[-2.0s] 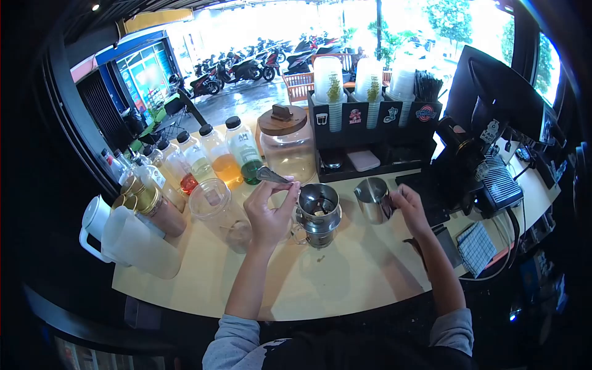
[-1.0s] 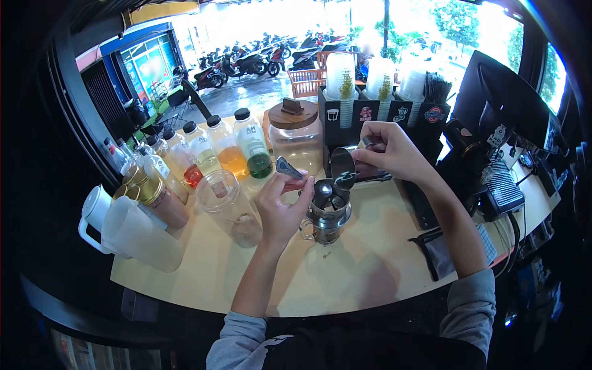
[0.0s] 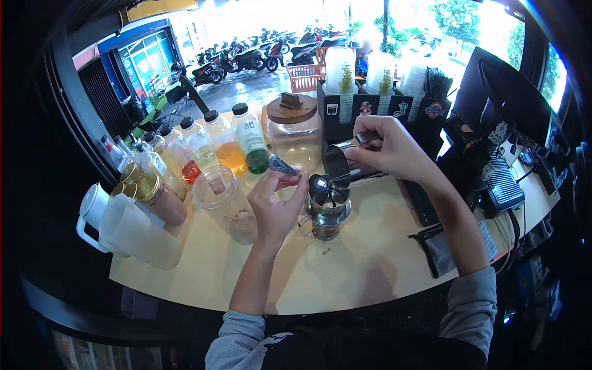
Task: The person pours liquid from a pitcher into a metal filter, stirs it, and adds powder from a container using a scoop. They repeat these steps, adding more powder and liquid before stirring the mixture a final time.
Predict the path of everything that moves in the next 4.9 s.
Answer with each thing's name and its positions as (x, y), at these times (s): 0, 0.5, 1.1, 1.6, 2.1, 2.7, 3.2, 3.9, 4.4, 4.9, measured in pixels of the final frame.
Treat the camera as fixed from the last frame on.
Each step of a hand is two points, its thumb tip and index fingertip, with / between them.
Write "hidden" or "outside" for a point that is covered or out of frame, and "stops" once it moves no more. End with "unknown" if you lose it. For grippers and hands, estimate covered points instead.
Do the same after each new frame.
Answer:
stainless steel pitcher: (350, 164) (348, 174) (365, 174) (360, 160) (381, 186) (373, 204) (388, 205) stops
long metal spoon: (298, 176) (296, 176) (299, 178) (303, 183) (311, 190) (328, 197) (348, 207) (351, 196) (364, 197) (369, 191)
metal coffee filter: (328, 201) (328, 201) (328, 201) (328, 201) (328, 201) (328, 201) (331, 198) (324, 190) stops
left hand: (304, 176)/(296, 174) (303, 178)/(295, 176) (305, 178)/(297, 177) (305, 182)/(298, 180) (315, 189)/(311, 182) (326, 199)/(329, 189) (341, 208)/(338, 185) (338, 212)/(315, 172) (330, 212)/(318, 167) (331, 216)/(327, 173)
right hand: (350, 156)/(371, 148) (345, 166)/(364, 158) (366, 167)/(385, 158) (361, 150)/(379, 145) (393, 168)/(398, 176) (389, 198)/(391, 205) (362, 221)/(359, 210) (362, 216)/(357, 205) (390, 193)/(380, 191) (390, 173)/(375, 183)

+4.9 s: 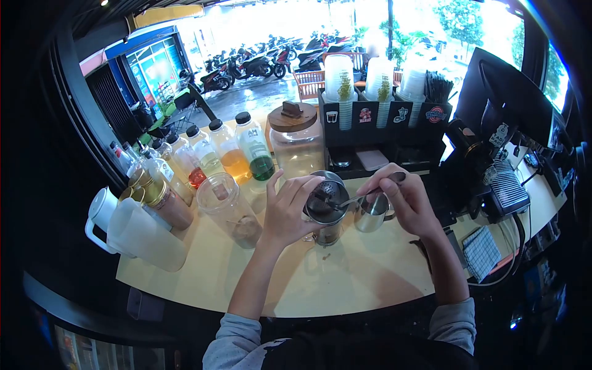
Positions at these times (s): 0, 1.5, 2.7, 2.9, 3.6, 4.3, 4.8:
long metal spoon: (361, 197) (361, 221) (362, 205) (362, 206) (365, 207) (347, 223) (353, 227)
left hand: (328, 221)/(322, 179) (331, 219)/(321, 177) (327, 211)/(317, 165) (328, 209)/(317, 167) (328, 214)/(316, 170) stops
right hand: (381, 179)/(367, 190) (361, 253)/(366, 228) (365, 233)/(368, 213) (364, 233)/(367, 214) (371, 231)/(373, 214) (349, 244)/(353, 231) (356, 250)/(358, 236)

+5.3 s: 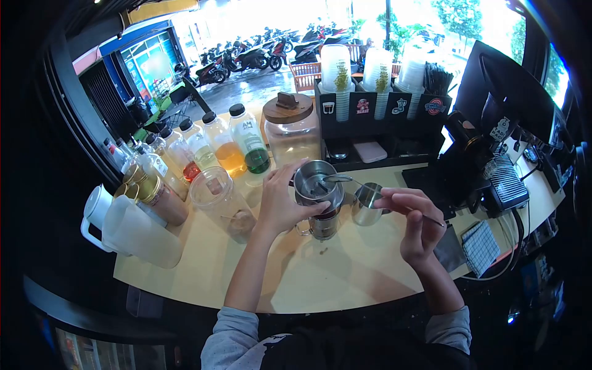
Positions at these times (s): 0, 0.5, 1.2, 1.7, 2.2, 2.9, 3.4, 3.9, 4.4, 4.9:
long metal spoon: (376, 191) (398, 200) (352, 231) (348, 242) stops
metal coffee filter: (317, 184) (322, 197) stops
clear plastic jar of brown powder: (223, 203) (223, 203) (223, 203) (223, 203) (223, 203) (232, 209) (235, 210) (242, 210) (241, 210) (242, 205)
white plastic scoop: hidden hidden hidden hidden hidden hidden hidden (231, 226) (226, 226) (231, 210)
left hand: (326, 205)/(306, 161) (329, 220)/(314, 173) (289, 226)/(287, 210) (294, 225)/(289, 210) (244, 231)/(202, 229) (253, 231)/(216, 214) (248, 232)/(210, 214) stops
right hand: (414, 213)/(391, 197) (435, 221)/(415, 202) (358, 253)/(353, 240) (351, 265)/(348, 248) (366, 251)/(364, 241) (195, 196)/(202, 197) (249, 212)/(250, 207) (245, 213)/(245, 209) (239, 206)/(245, 204) (242, 194)/(249, 196)

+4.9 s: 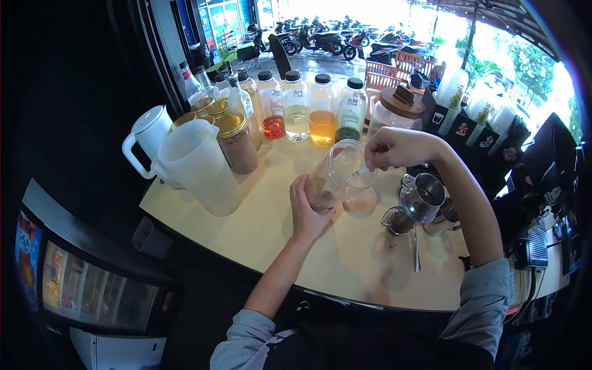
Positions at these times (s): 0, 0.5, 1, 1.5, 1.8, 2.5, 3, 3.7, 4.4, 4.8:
clear plastic jar of brown powder: (338, 176) (335, 176) (324, 172) stops
white plastic scoop: (350, 178) (353, 166) (372, 143) (452, 169) (457, 184) (459, 186) (459, 188) (453, 185) (343, 146) hidden
left hand: (335, 206)/(306, 173) (335, 206)/(305, 173) (340, 208)/(306, 175) (345, 195)/(314, 171) (433, 207)/(427, 162) (432, 214)/(422, 159) (433, 213)/(422, 159) (422, 214)/(410, 155) (292, 189)/(267, 163) (294, 194)/(274, 170)
right hand: (371, 165)/(373, 170) (381, 158)/(384, 165) (405, 140)/(407, 146) (477, 173)/(478, 182) (480, 191)/(478, 198) (479, 194)/(479, 198) (481, 197)/(479, 200) (479, 193)/(474, 199) (365, 137)/(369, 140) (338, 150)/(348, 145)

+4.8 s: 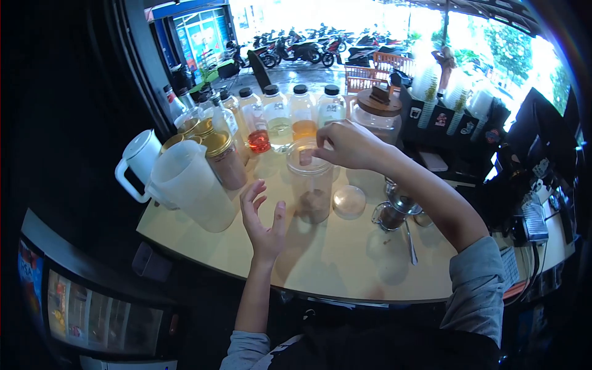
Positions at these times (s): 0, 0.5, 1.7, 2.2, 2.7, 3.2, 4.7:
stainless steel pitcher: (424, 218) (424, 218) (449, 163) (438, 160) (436, 157) (436, 162) (448, 156)
left hand: (282, 202)/(261, 181) (403, 201)/(391, 167) (415, 204)/(408, 166) stops
right hand: (319, 155)/(329, 150) (448, 165)/(449, 164) (468, 150)/(471, 157) (447, 147)/(458, 148) (442, 147)/(455, 145) (442, 153)/(454, 148) (450, 149)/(462, 150)

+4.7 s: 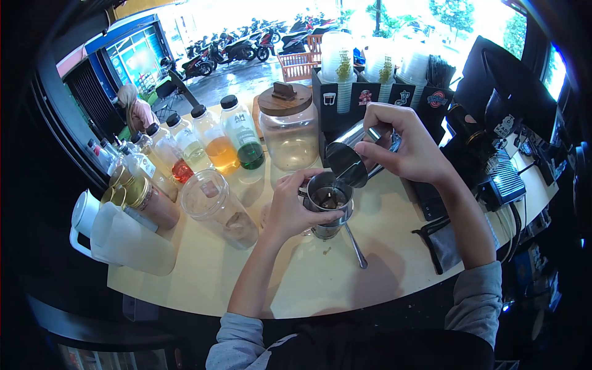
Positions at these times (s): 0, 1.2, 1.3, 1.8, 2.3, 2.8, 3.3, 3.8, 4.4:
stainless steel pitcher: (355, 159) (356, 163) (352, 164) (378, 153) (376, 193) stops
long metal spoon: (354, 245) (354, 245) (354, 245) (354, 245) (354, 245) (354, 245) (355, 230) (394, 186) (354, 190)
right hand: (356, 149)/(377, 144) (358, 150)/(375, 141) (355, 153)/(371, 142) (386, 138)/(400, 141) (392, 183)/(399, 190) (368, 241)/(360, 238) (370, 249)/(363, 244) (408, 200)/(409, 187) (358, 202)/(355, 193)

